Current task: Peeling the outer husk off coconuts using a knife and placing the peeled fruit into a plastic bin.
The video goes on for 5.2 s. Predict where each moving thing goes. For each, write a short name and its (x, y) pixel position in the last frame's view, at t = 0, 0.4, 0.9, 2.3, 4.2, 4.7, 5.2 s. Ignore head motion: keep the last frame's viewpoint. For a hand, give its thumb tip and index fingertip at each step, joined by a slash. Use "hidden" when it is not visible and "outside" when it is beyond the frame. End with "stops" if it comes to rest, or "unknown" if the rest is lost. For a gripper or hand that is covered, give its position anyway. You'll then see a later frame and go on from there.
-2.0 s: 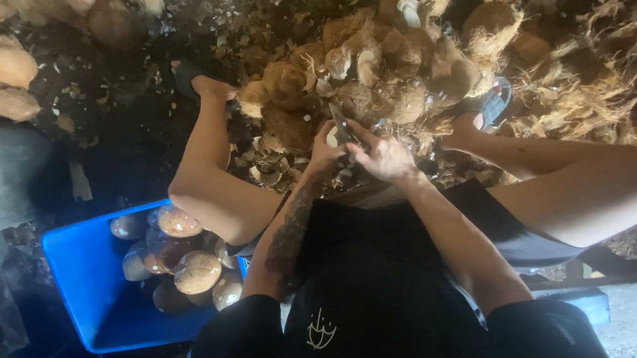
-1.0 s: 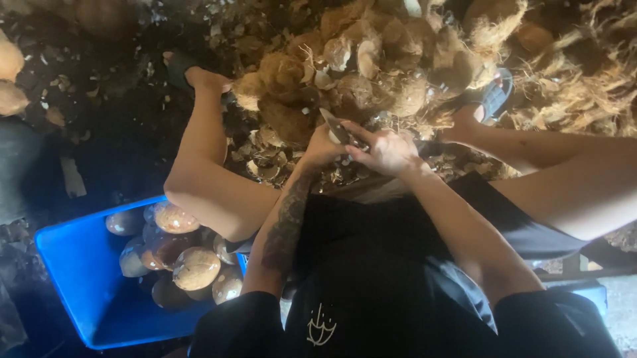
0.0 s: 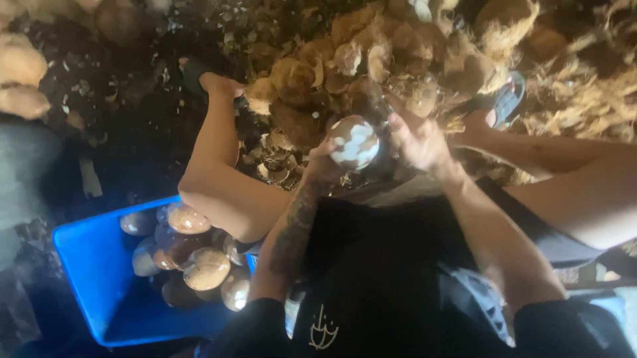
partly peeled coconut: (353, 142) (351, 142) (349, 143) (339, 122) (338, 133) (344, 133) (343, 127)
knife: (382, 107) (347, 138) (368, 119) (368, 112) (396, 88) (341, 135) (342, 108)
left hand: (342, 144)/(358, 119) (361, 158)/(357, 123) (351, 148)/(351, 116) (346, 133)/(322, 111) (304, 130)/(325, 118) (320, 114)/(343, 114) (316, 114)/(332, 113)
right hand: (394, 124)/(391, 136) (358, 161)/(361, 141) (378, 135)/(392, 147) (385, 132)/(379, 109) (404, 122)/(404, 123) (350, 166)/(361, 140) (345, 138)/(351, 111)

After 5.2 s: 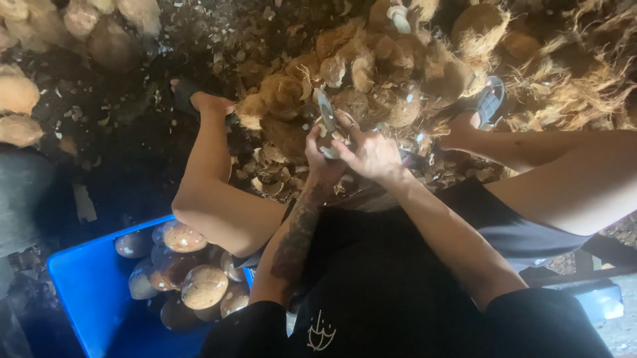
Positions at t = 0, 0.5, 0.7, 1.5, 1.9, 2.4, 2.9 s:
partly peeled coconut: (334, 136) (337, 146) (336, 148) (338, 157) (334, 148) (333, 154) (338, 147)
knife: (330, 117) (363, 120) (339, 147) (349, 125) (378, 107) (342, 125) (336, 154)
left hand: (308, 125)/(323, 124) (355, 160)/(332, 130) (336, 153)/(328, 133) (319, 148)/(345, 128) (304, 143)/(342, 122) (344, 157)/(329, 133) (342, 159)/(340, 128)
right hand: (334, 145)/(339, 120) (377, 147)/(382, 157) (353, 176)/(350, 150) (364, 140)/(362, 128) (381, 123)/(377, 112) (352, 145)/(353, 130) (351, 178)/(348, 155)

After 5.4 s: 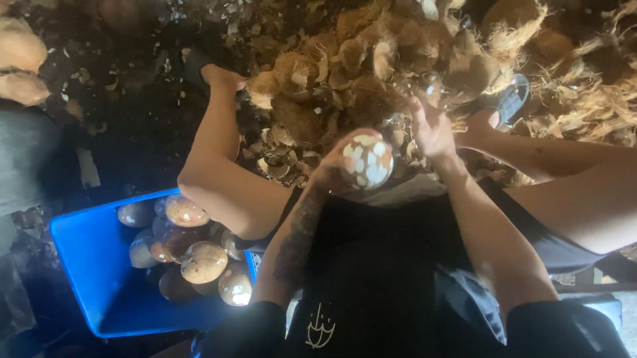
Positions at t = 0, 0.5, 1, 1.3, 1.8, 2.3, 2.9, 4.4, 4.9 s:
partly peeled coconut: (366, 161) (348, 143) (346, 143) (347, 138) (360, 144) (361, 146) (362, 154) (354, 142) (351, 140)
knife: (402, 98) (363, 121) (356, 127) (349, 126) (361, 145) (387, 114) (377, 115) (380, 120) (356, 124)
left hand: (354, 169)/(380, 131) (344, 138)/(353, 115) (341, 127)/(352, 123) (346, 142)/(352, 114) (359, 142)/(362, 118) (362, 159)/(363, 119) (359, 166)/(367, 123) (325, 123)/(361, 110) (340, 124)/(352, 117)
right hand: (418, 103)/(408, 107) (371, 142)/(372, 129) (367, 148)/(364, 114) (359, 150)/(366, 116) (370, 158)/(374, 122) (395, 134)/(393, 128) (381, 124)/(376, 124) (386, 137)/(383, 134) (362, 152)/(364, 131)

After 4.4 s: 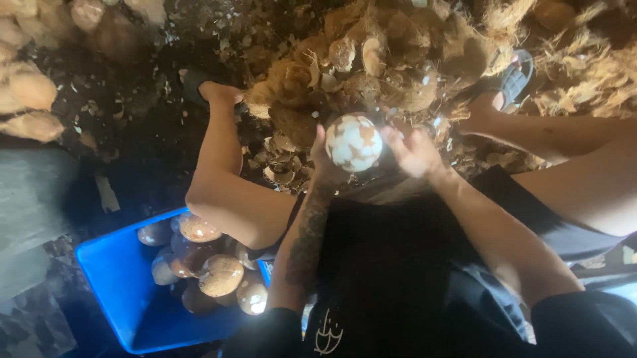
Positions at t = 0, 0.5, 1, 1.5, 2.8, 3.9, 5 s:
partly peeled coconut: (353, 142) (351, 140) (342, 138) (337, 145) (346, 133) (349, 133) (353, 139)
knife: (378, 117) (355, 124) (345, 116) (333, 123) (363, 120) (368, 113) (357, 120)
left hand: (323, 124)/(359, 109) (339, 125)/(350, 116) (319, 120)/(342, 117) (319, 122)/(344, 123) (348, 135)/(354, 120) (335, 119)/(344, 114) (356, 139)/(359, 125)
right hand: (385, 135)/(383, 131) (362, 152)/(363, 130) (345, 140)/(352, 122) (338, 145)/(348, 129) (356, 140)/(365, 111) (372, 134)/(375, 117) (367, 141)/(363, 126)

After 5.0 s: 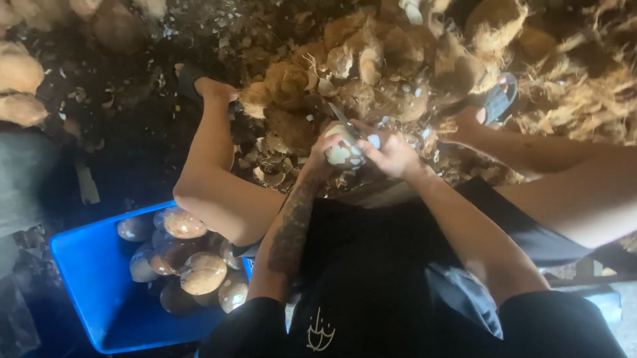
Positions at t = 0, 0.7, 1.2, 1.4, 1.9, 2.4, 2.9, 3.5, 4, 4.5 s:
partly peeled coconut: (344, 146) (333, 148) (354, 153) (356, 154) (338, 139) (336, 140) (354, 155) (345, 144) stops
knife: (348, 127) (346, 143) (376, 112) (373, 114) (345, 147) (347, 145) (372, 115) (365, 128) (353, 132) (351, 152)
left hand: (347, 146)/(350, 133) (310, 128)/(332, 127) (331, 141)/(358, 129) (329, 135)/(353, 126) (329, 119)/(334, 119) (330, 125)/(332, 121) (338, 147)/(353, 125) (325, 131)/(337, 125) (334, 129)/(345, 124) (328, 134)/(344, 131)
right hand: (358, 149)/(355, 134) (352, 166)/(355, 138) (380, 114)/(399, 126) (376, 126)/(376, 114) (351, 172)/(353, 136) (351, 173)/(354, 140) (372, 123)/(373, 133) (370, 154)/(366, 129) (360, 151)/(353, 130) (359, 171)/(357, 144)

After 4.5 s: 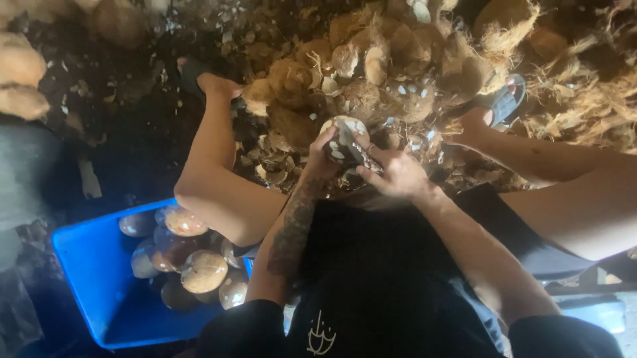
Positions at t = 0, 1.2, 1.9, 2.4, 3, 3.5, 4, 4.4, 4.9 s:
partly peeled coconut: (343, 140) (345, 136) (343, 142) (348, 136) (333, 135) (335, 127) (337, 134) (342, 136) (349, 141)
knife: (353, 146) (343, 131) (396, 103) (346, 119) (372, 112) (343, 118) (357, 133) (348, 130) (385, 118)
left hand: (329, 127)/(345, 124) (357, 148)/(346, 120) (359, 141)/(340, 125) (350, 130)/(346, 117) (320, 116)/(328, 112) (358, 140)/(324, 108) (322, 113)/(339, 113) (327, 110)/(346, 117) (325, 118)/(348, 120)
right hand: (361, 166)/(359, 138) (351, 159)/(357, 142) (397, 108)/(389, 93) (351, 142)/(351, 120) (373, 136)/(376, 113) (350, 153)/(349, 117) (364, 154)/(363, 130) (354, 158)/(356, 134) (386, 139)/(385, 142)

